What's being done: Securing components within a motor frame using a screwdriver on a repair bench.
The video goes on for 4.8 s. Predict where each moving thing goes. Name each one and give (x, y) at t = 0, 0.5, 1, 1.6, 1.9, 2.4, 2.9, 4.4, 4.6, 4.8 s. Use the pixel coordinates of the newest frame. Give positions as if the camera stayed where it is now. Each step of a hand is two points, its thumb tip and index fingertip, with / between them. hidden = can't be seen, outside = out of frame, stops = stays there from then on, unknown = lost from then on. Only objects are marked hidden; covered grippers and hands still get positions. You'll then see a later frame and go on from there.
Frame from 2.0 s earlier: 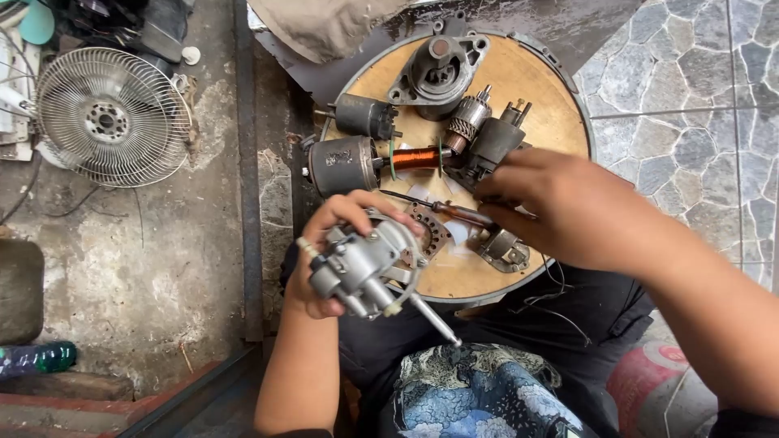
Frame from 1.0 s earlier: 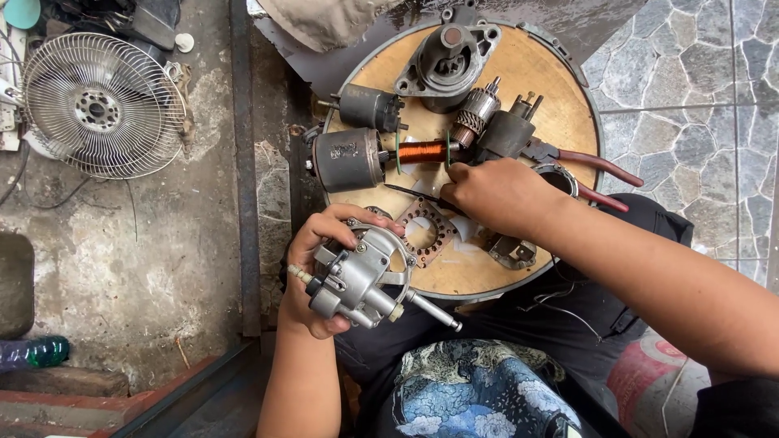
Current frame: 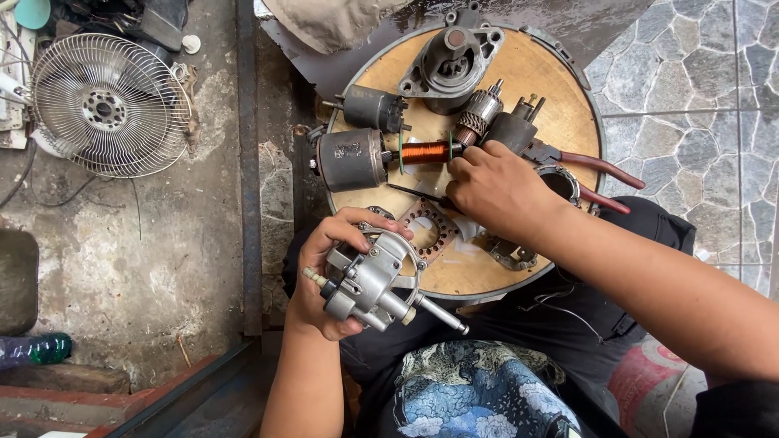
silver fan motor frame with gearbox and shaft: (370, 279) (394, 278) (394, 273) (414, 280) (416, 280) (416, 272) (415, 274) (407, 265) stops
left hand: (364, 340)/(366, 256) (397, 334)/(382, 252) (388, 321)/(371, 245) (408, 332)/(397, 247) (411, 328)/(400, 245) (412, 320)/(401, 240) (414, 317)/(402, 241) (402, 310)/(398, 233) stops
right hand: (466, 188)/(469, 195) (470, 196)/(464, 194) (485, 212)/(482, 200) (473, 267)/(435, 257) (488, 275)/(436, 263) (468, 271)/(437, 253) (448, 274)/(461, 255) (440, 270)/(450, 247) (448, 267)/(436, 249) (443, 264)/(453, 252)

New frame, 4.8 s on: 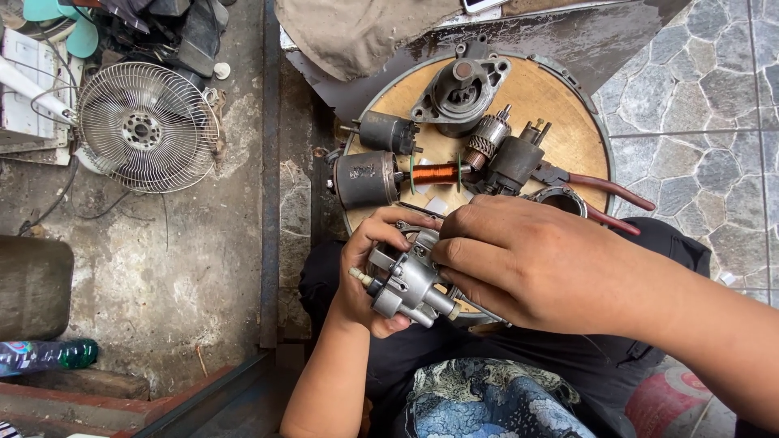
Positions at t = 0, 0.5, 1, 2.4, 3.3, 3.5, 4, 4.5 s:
silver fan motor frame with gearbox and shaft: (409, 279) (412, 283) (414, 294) (420, 299) (419, 294) (422, 295) (354, 266) (379, 228)
left hand: (404, 319)/(405, 249) (407, 325)/(407, 253) (397, 334)/(415, 261) (403, 336)/(421, 266) (405, 331)/(423, 260) (408, 331)/(423, 261) (334, 307)/(342, 237) (377, 277)/(362, 202)
right hand: (444, 279)/(454, 267) (444, 280)/(464, 275) (465, 267)/(423, 268) (444, 292)/(441, 271) (451, 282)/(428, 268) (447, 283)/(447, 274) (486, 208)/(485, 198) (427, 265)/(423, 248)

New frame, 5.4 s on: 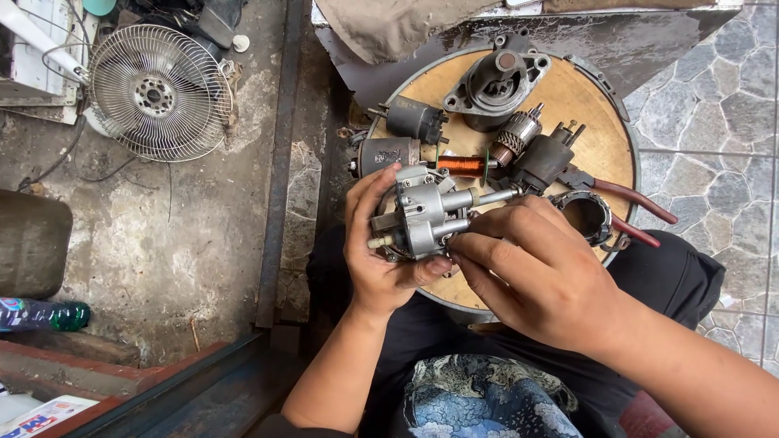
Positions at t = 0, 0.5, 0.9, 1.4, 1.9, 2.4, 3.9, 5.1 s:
silver fan motor frame with gearbox and shaft: (420, 215) (423, 218) (428, 220) (441, 220) (449, 218) (442, 218) (449, 217) (376, 217)
left hand: (437, 270)/(388, 175) (447, 268)/(385, 179) (452, 273)/(387, 180) (464, 274)/(398, 177) (470, 269)/(411, 180) (458, 264)/(408, 184) (463, 262)/(415, 186) (386, 266)/(339, 189)
right hand: (459, 255)/(454, 238) (464, 259)/(456, 246) (471, 268)/(458, 247) (488, 257)/(477, 239) (489, 263)/(484, 240) (475, 255)/(482, 240) (487, 263)/(482, 243) (512, 233)/(503, 235)

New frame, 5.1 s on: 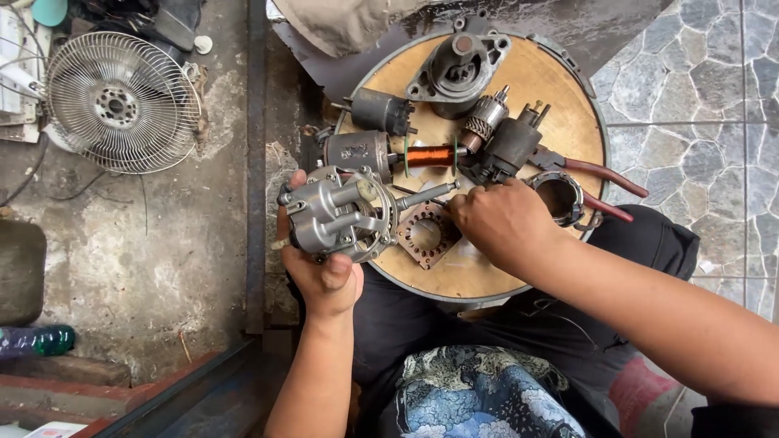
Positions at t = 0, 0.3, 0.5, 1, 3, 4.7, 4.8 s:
silver fan motor frame with gearbox and shaft: (340, 215) (326, 215) (324, 217) (334, 210) (392, 217) (398, 214) (400, 214)
screwdriver with amber handle: (441, 202) (440, 200) (447, 206) (510, 191) hidden hidden (466, 217)
left hand: (353, 265)/(299, 189) (326, 254)/(286, 177) (327, 258)/(289, 175) (345, 252)/(301, 170) (412, 256)/(368, 175) (418, 257)/(374, 169) (419, 250)/(376, 170)
right hand: (488, 219)/(478, 221) (481, 219)/(476, 213) (471, 235)/(467, 206) (551, 199)/(529, 175) unknown

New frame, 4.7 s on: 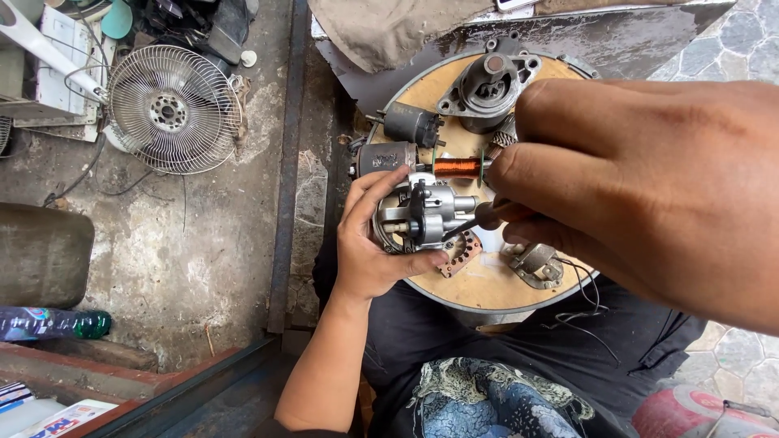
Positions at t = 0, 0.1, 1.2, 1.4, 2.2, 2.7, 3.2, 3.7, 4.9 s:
silver fan motor frame with gearbox and shaft: (422, 215) (425, 215) (412, 212) (403, 209) (397, 207) (407, 201) (402, 205) (412, 208) (411, 206)
screwdriver with amber handle: hidden (487, 219) (479, 215) (495, 214) (488, 224) (515, 231) (515, 221) (514, 211) (514, 215)
left hand: (440, 257)/(403, 172) (441, 250)/(404, 174) (434, 240)/(386, 172) (427, 238)/(378, 169) (420, 250)/(372, 168) (428, 245)/(385, 161) (429, 233)/(381, 164) (439, 232)/(388, 164) (439, 230)/(387, 163)

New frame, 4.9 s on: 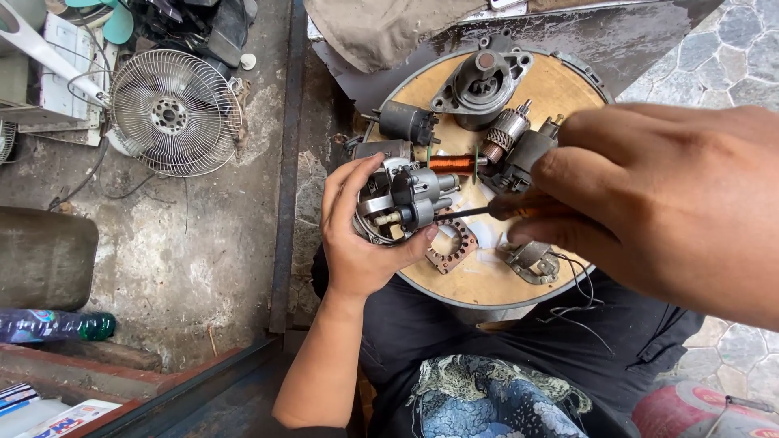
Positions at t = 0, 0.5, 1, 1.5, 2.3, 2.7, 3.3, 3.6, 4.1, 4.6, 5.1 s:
screwdriver with amber handle: (503, 207) (505, 203) (510, 203) (531, 238) (523, 212) (518, 219) (506, 218) (502, 215) (504, 222) (501, 223) (502, 216)
left hand: (432, 224)/(379, 159) (435, 222)/(384, 160) (437, 221)/(382, 162) (431, 238)/(373, 174) (439, 228)/(379, 161) (434, 230)/(377, 162) stops
right hand: (510, 221)/(560, 190) (517, 211)/(563, 189) (534, 219)/(545, 169) (556, 282)/(560, 224) (530, 236)/(545, 190) (544, 235)/(551, 200) (527, 237)/(530, 194) (502, 227)/(557, 203) (527, 238)/(541, 199) (523, 238)/(528, 197) (506, 229)/(573, 201)

